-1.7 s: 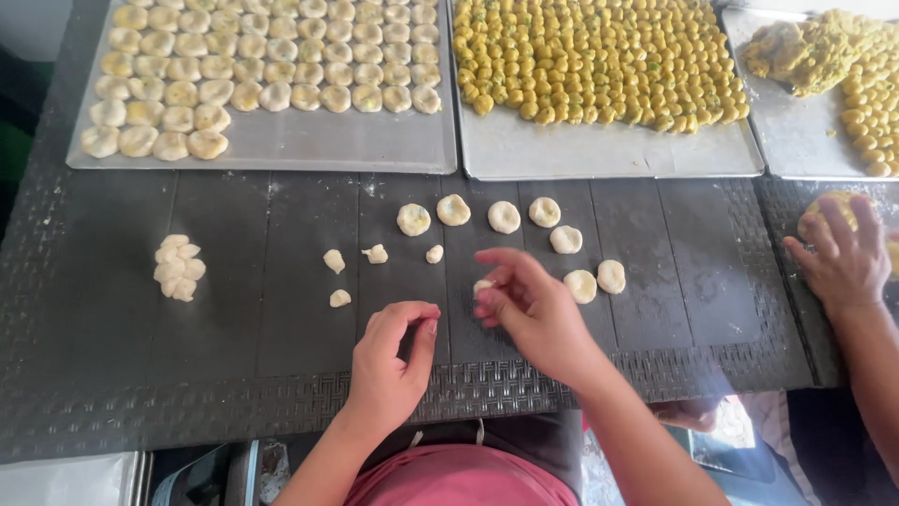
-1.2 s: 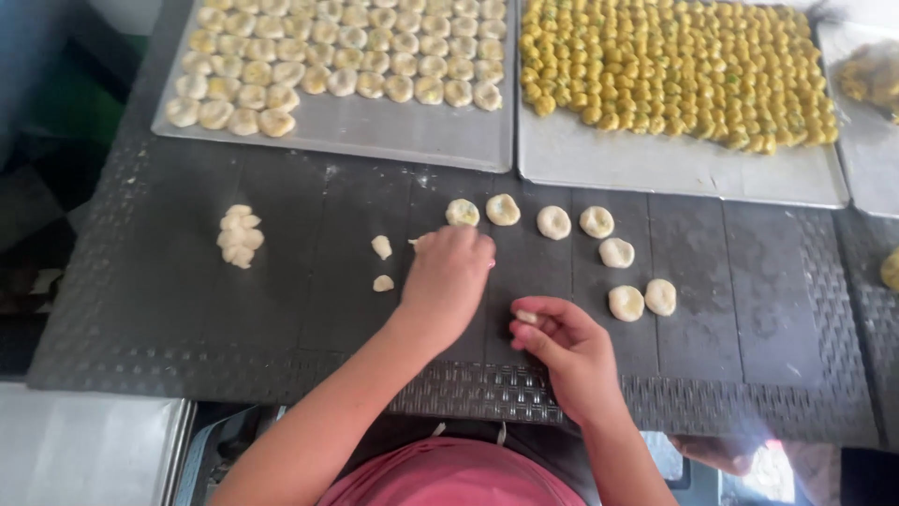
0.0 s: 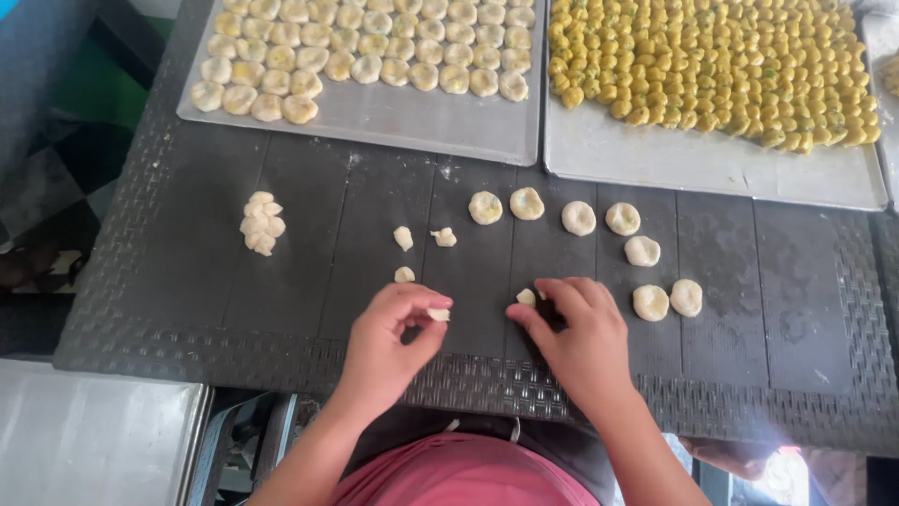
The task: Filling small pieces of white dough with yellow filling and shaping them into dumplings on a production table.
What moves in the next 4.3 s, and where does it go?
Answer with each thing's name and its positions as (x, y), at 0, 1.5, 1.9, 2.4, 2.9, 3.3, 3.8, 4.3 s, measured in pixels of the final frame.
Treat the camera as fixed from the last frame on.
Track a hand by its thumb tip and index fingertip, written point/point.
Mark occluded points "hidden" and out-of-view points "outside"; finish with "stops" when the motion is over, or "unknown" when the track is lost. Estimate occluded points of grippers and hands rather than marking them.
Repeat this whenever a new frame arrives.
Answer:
white dough piece: (444, 238) (574, 241) (584, 296) (533, 311) (531, 311) (531, 315) (530, 312) (523, 314)
white dough piece: (527, 297) (532, 296) (538, 299) (467, 265) stops
yellow filling ball: hidden hidden hidden hidden hidden hidden (569, 280) (532, 313)
left hand: (445, 327)/(450, 306) (387, 281)/(401, 265) (534, 299)/(534, 288) (538, 367)/(531, 302) (533, 382)/(535, 327) (522, 307)/(515, 289) (520, 305)/(515, 305) (526, 332)/(523, 303)
right hand: (520, 305)/(535, 292) (576, 252)/(570, 232) (579, 309)/(588, 286) (528, 356)/(533, 307) (637, 132)/(651, 106) (636, 145)/(642, 138) (566, 295)/(569, 264) (526, 323)/(529, 293)

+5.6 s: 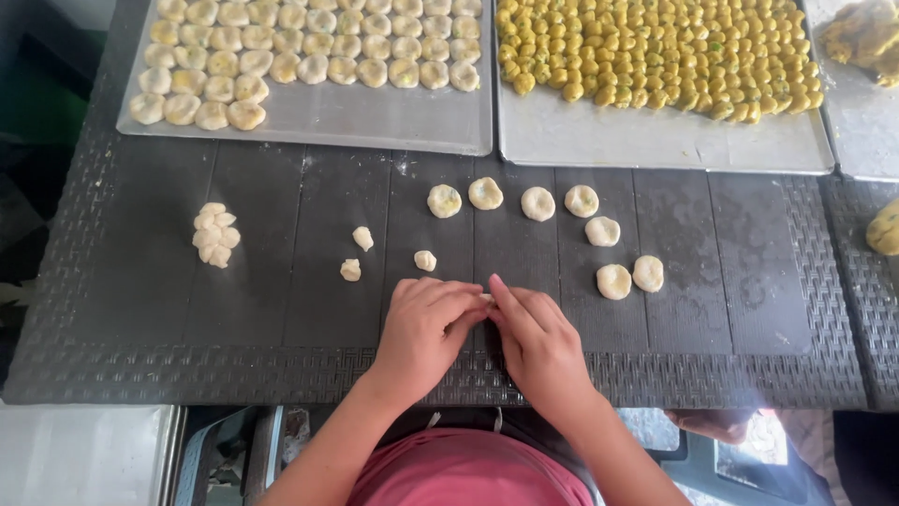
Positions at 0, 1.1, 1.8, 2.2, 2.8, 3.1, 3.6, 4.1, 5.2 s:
white dough piece: (486, 298) (482, 309) (556, 234) (563, 238) stops
white dough piece: (424, 260) (424, 260) (438, 298) (499, 297) (500, 304) (498, 308) (497, 306) (497, 314) (521, 306)
left hand: (483, 308)/(483, 301) (439, 293)/(455, 276) (436, 303)/(441, 285) (483, 320)/(487, 280) (500, 357)/(500, 299) (496, 354)/(494, 297) (497, 358)/(504, 309) (492, 297)/(491, 297) (525, 326)/(521, 304)
right hand: (497, 309)/(492, 280) (470, 313)/(477, 275) (554, 266)/(553, 250) (498, 305)/(496, 298) (595, 178)/(578, 164) (608, 100)/(615, 96) (622, 121)/(615, 111) (512, 308)/(512, 294) (524, 312)/(520, 303)

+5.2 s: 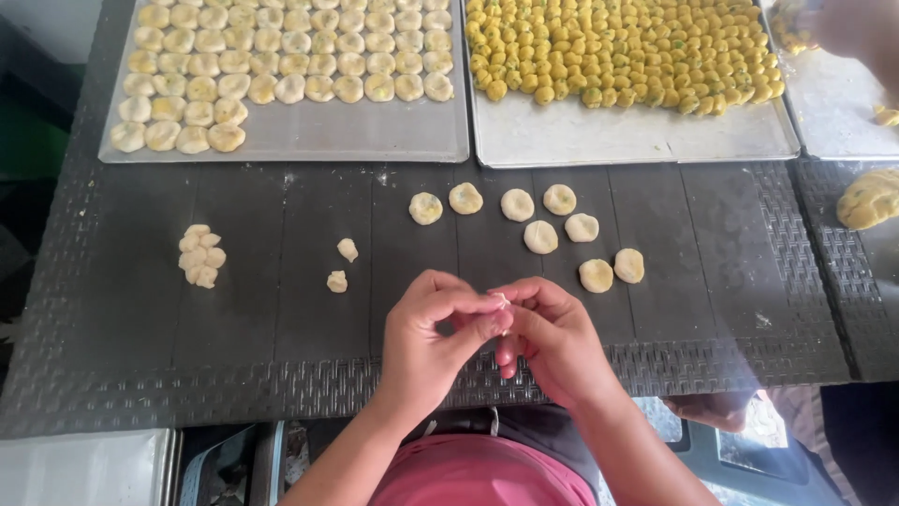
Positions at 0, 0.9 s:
white dough piece: (500, 306) (472, 319)
left hand: (504, 325)/(498, 305) (454, 321)/(461, 296)
right hand: (505, 313)/(500, 304) (469, 316)/(473, 293)

